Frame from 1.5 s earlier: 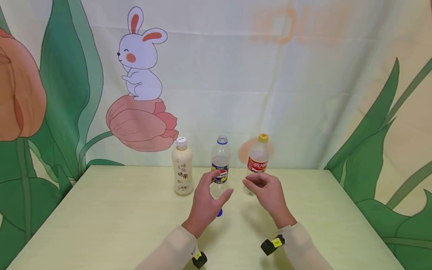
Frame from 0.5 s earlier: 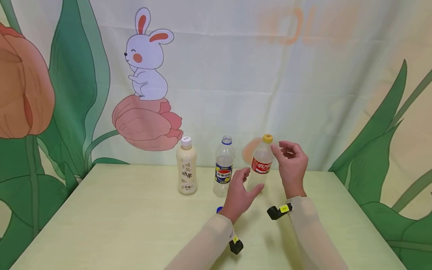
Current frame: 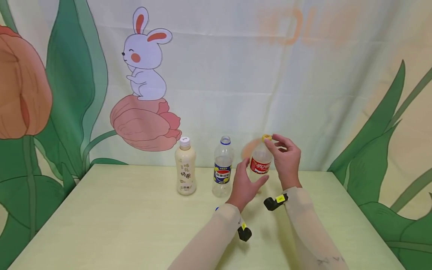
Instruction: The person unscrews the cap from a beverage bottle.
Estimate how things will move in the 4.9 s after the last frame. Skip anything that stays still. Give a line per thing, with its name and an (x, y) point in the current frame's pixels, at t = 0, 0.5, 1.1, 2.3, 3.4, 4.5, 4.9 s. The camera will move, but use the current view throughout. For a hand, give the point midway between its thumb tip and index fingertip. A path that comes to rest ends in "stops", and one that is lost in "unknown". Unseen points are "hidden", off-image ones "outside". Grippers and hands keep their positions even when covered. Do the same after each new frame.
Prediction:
clear Coca-Cola bottle with red label: (260, 166) (260, 166) (259, 166) (246, 179) (232, 194) (226, 191) (226, 191)
yellow bottle cap: (267, 138) (267, 138) (267, 139) (254, 145) (241, 158) (233, 156) (232, 155)
left hand: (248, 163) (252, 162) (252, 161) (240, 172) (230, 184) (226, 182) (225, 182)
right hand: (259, 137) (256, 137) (254, 137) (242, 144) (230, 156) (222, 156) (221, 155)

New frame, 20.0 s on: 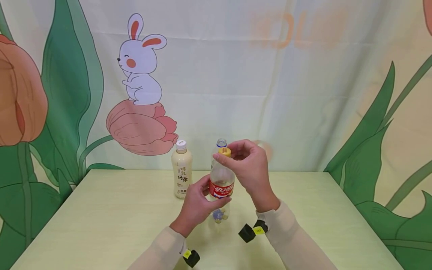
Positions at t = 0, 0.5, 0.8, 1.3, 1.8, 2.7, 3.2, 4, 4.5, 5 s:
clear Coca-Cola bottle with red label: (221, 188) (221, 188) (221, 188) (220, 188) (221, 189) (221, 188) (222, 189) (223, 189) (227, 186) (235, 179)
yellow bottle cap: (225, 152) (223, 151) (223, 151) (224, 153) (224, 152) (225, 152) (225, 152) (225, 153) (235, 147) (246, 157)
left hand: (221, 180) (221, 180) (220, 179) (220, 180) (220, 180) (220, 180) (221, 181) (221, 181) (226, 179) (233, 173)
right hand: (216, 151) (215, 148) (215, 147) (216, 150) (214, 150) (216, 149) (216, 150) (216, 148) (226, 144) (236, 154)

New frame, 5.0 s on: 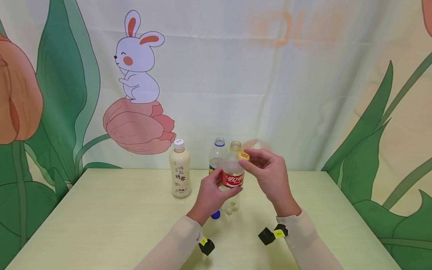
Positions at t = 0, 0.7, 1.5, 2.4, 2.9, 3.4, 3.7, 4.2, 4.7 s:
clear Coca-Cola bottle with red label: (233, 178) (242, 174) (250, 169) stops
yellow bottle cap: (244, 156) (256, 180) (249, 207) (249, 213) stops
left hand: (231, 172) (237, 169) (243, 164) (243, 164) (242, 165) (239, 169) (237, 172) (233, 182) (213, 189)
right hand: (234, 153) (245, 176) (239, 201) (239, 205) (240, 204) (243, 192) (243, 188) (240, 189) (234, 190)

